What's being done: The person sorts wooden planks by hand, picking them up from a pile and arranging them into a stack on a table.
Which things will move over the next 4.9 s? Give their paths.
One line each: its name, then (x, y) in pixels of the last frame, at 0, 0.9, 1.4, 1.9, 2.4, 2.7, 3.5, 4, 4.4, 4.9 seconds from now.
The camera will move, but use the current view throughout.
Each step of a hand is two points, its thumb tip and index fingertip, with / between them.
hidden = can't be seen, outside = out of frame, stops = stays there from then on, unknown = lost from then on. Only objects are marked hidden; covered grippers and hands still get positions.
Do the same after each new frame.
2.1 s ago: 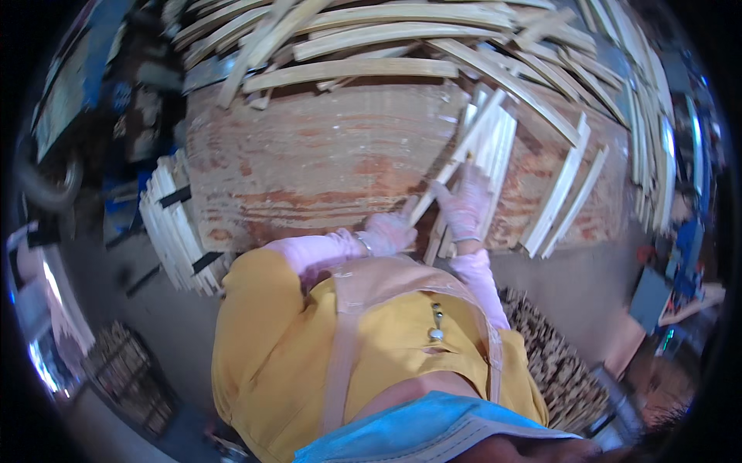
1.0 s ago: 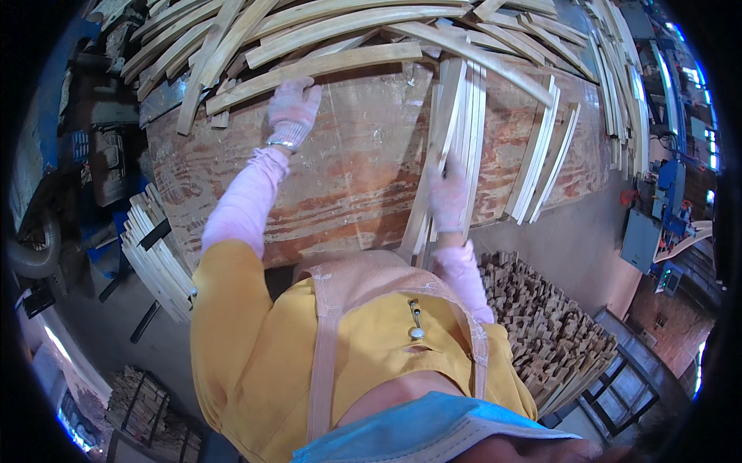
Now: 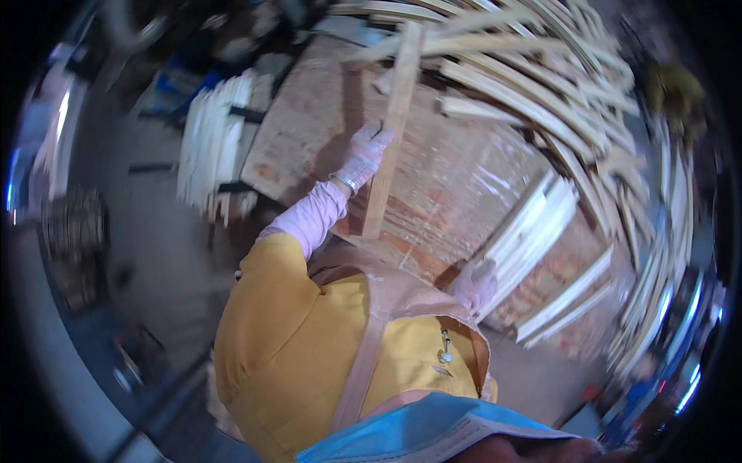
curved wooden plank: (392, 130) (220, 143) hidden hidden hidden hidden hidden hidden hidden hidden
curved wooden plank: (487, 44) (487, 44) (487, 44) (493, 57) (403, 72) (165, 84) (209, 131) hidden hidden hidden
curved wooden plank: (441, 30) (441, 30) (441, 30) (441, 30) (441, 30) (441, 30) (441, 30) (438, 26) (444, 90) (483, 229)
left hand: (389, 133)/(388, 133) (229, 156)/(228, 157) (316, 80)/(311, 59) (412, 89)/(412, 71) (360, 166)/(353, 140) (193, 128)/(187, 119) (220, 176)/(221, 178) (365, 73)/(367, 47) (391, 152)/(401, 147) (456, 91)/(472, 72)
right hand: (476, 263)/(488, 265) (477, 257)/(493, 259) (462, 248)/(486, 245) (443, 198)/(456, 186) (380, 121)/(382, 112) (307, 110)/(313, 98) (339, 149)/(346, 141) (352, 162)/(363, 152) (426, 143)/(440, 134) (464, 244)/(478, 240)

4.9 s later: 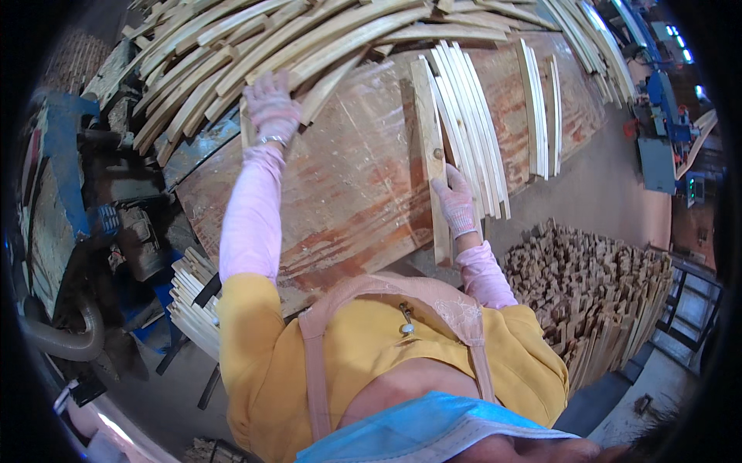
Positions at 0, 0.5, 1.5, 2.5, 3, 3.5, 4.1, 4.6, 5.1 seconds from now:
curved wooden plank: (431, 156) (426, 140) (430, 138) hidden hidden hidden hidden hidden hidden
curved wooden plank: (342, 41) (345, 112) (358, 95) (428, 158) hidden hidden hidden hidden hidden
curved wooden plank: hidden hidden (432, 44) (453, 61) (411, 133) (426, 154) (439, 164) (439, 164) hidden
curved wooden plank: hidden hidden hidden hidden hidden (320, 42) (452, 115) (528, 107) (530, 117)
curved wooden plank: hidden hidden hidden hidden hidden hidden (355, 34) (376, 62) (413, 145)
left hand: (292, 101)/(284, 75) (328, 159)/(324, 165) (345, 159)/(333, 160) (423, 105)/(410, 88) (345, 122)/(328, 101) (291, 94)/(286, 82) (308, 95)/(292, 73) (354, 129)/(349, 126) (415, 203)/(414, 187)
right hand: (434, 180)/(438, 165) (436, 177)/(446, 159) (419, 170)/(433, 155) (436, 196)/(453, 176) (421, 189)/(431, 170) (424, 189)/(440, 171) (442, 161)/(451, 151) (525, 149)/(542, 137) (412, 173)/(413, 159)

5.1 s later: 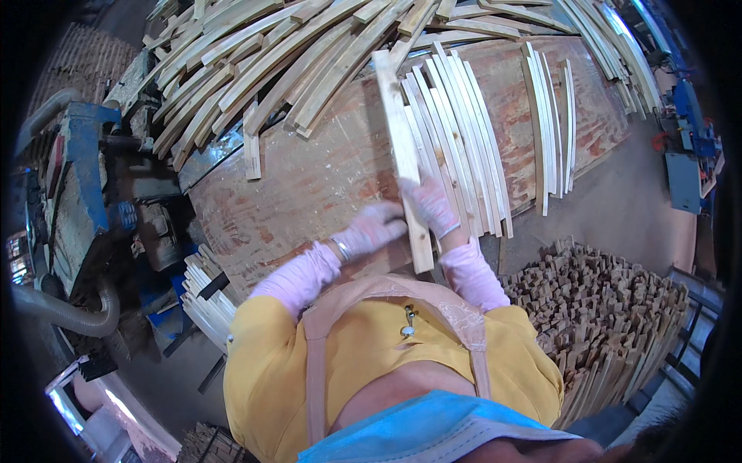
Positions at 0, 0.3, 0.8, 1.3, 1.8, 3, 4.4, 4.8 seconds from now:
curved wooden plank: (403, 160) (420, 182) (416, 185) hidden hidden hidden hidden hidden
curved wooden plank: (342, 69) (348, 61) (363, 154) (396, 168) hidden hidden hidden hidden
curved wooden plank: hidden hidden (334, 88) (318, 91) (378, 157) hidden hidden hidden
curved wooden plank: hidden hidden hidden hidden (327, 96) (390, 176) hidden hidden
curved wooden plank: hidden hidden hidden hidden hidden (336, 173) (381, 183) hidden
curved wooden plank: hidden hidden hidden hidden hidden (313, 80) (340, 166) (379, 182)
left hand: (402, 219)/(405, 202) (331, 120)/(315, 94) (346, 189)/(343, 173) (311, 161)/(314, 153) (326, 142)/(306, 121) (361, 249)/(348, 228) (316, 203)/(305, 189) (269, 163)/(251, 155)
right hand: (400, 188)/(404, 174) (426, 222)/(443, 204) (369, 178)/(377, 172) (403, 200)/(421, 182) (389, 179)/(392, 169) (388, 205)/(395, 191) (340, 187)/(346, 172) (385, 214)/(395, 192)

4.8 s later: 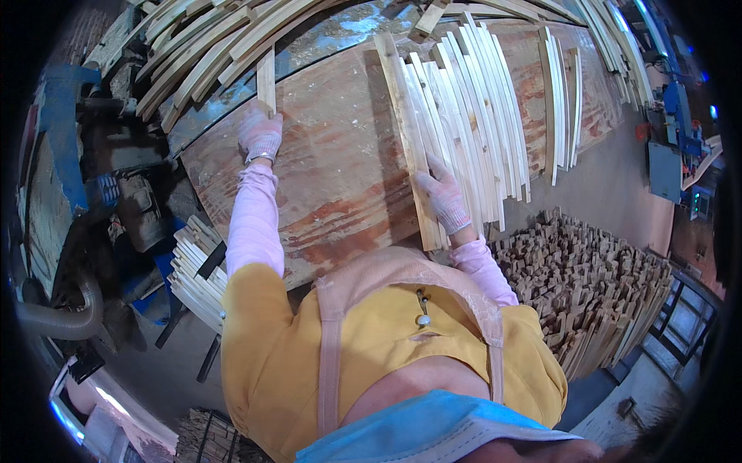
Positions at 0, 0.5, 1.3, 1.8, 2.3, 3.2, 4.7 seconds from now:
curved wooden plank: (408, 141) (472, 128) hidden hidden hidden hidden hidden
curved wooden plank: (267, 75) (302, 162) (370, 142) (380, 165) (404, 130) hidden hidden
curved wooden plank: hidden hidden hidden (333, 52) (320, 56) (537, 130) (514, 108)
curved wooden plank: hidden hidden hidden hidden hidden (374, 159) (389, 162)
left hand: (280, 117)/(257, 109) (310, 201)/(302, 187) (393, 202)/(398, 185) (288, 132)/(292, 100) (279, 109)/(264, 89) (399, 206)/(379, 196) (387, 128)/(377, 105)
right hand: (416, 175)/(423, 153) (477, 158)/(484, 139) (438, 145)/(434, 135) (382, 192)/(380, 189) (410, 194)/(422, 174) (542, 183)/(536, 183) (522, 158)/(526, 152)

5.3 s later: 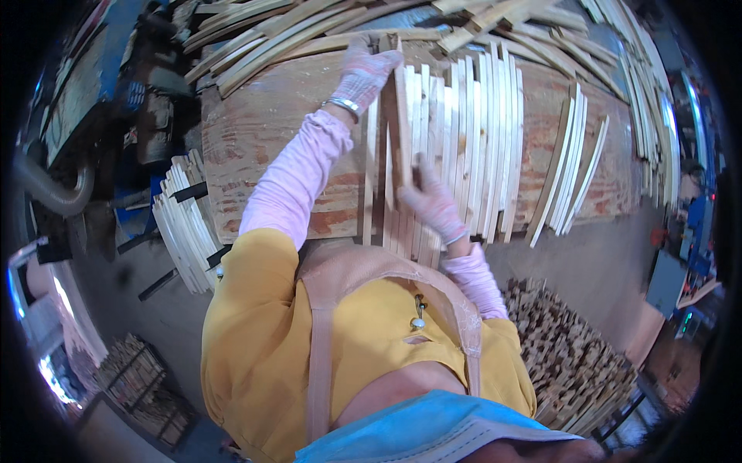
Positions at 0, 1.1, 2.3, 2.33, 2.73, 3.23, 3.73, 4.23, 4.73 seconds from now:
curved wooden plank: (400, 118) (171, 213) hidden hidden hidden hidden hidden hidden hidden
bundle of wooden planks: hidden hidden (446, 156) (446, 156) (441, 158) (478, 101) (468, 96) (424, 194) (417, 187)
left hand: (401, 59)/(384, 45) (187, 237)/(178, 235) (326, 142)/(310, 116) (342, 142)/(325, 114) (396, 143)/(386, 137) (356, 92)/(357, 76) (341, 93)/(346, 78) (344, 183)/(355, 165) (352, 199)/(350, 178)
right hand: (412, 183)/(421, 161) (190, 296)/(177, 274) (525, 145)/(539, 148) (523, 146)/(538, 148) (499, 150)/(512, 139) (537, 124)/(570, 103) (530, 145)/(549, 127) (484, 223)/(491, 205) (491, 209)/(493, 200)

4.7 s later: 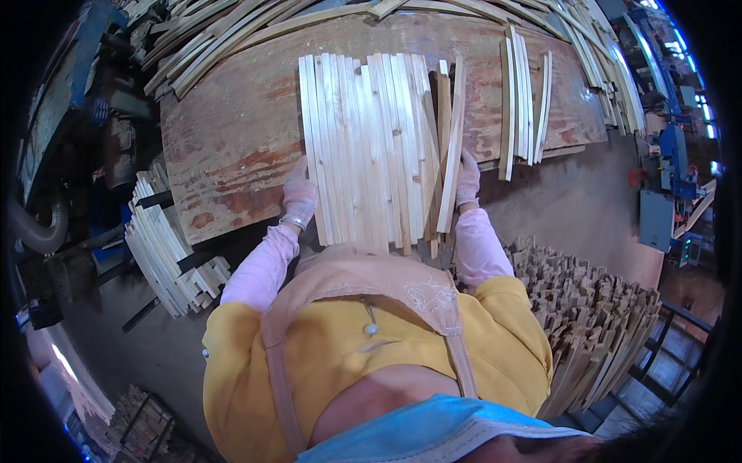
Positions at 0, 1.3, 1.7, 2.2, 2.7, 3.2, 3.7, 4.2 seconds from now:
bundle of wooden planks: (373, 150) (385, 116) (387, 108) (385, 110) (387, 82) stops
curved wooden plank: (452, 145) (483, 110) (458, 103) (462, 95) (348, 28) (131, 271) (161, 254) hidden
left hand: (311, 177)/(305, 156) (311, 136)/(309, 119) (309, 136)/(306, 119) (317, 134)/(314, 124) (376, 104)/(337, 80) (154, 281)/(146, 289) (177, 262)/(175, 263) (167, 257)/(175, 257)
right hand: (454, 154)/(454, 147) (480, 106)/(481, 91) (456, 114)/(462, 103) (459, 84)/(468, 70) (352, 58)/(352, 39) (310, 156)/(305, 140) (326, 145)/(321, 131) (312, 153)/(312, 140)

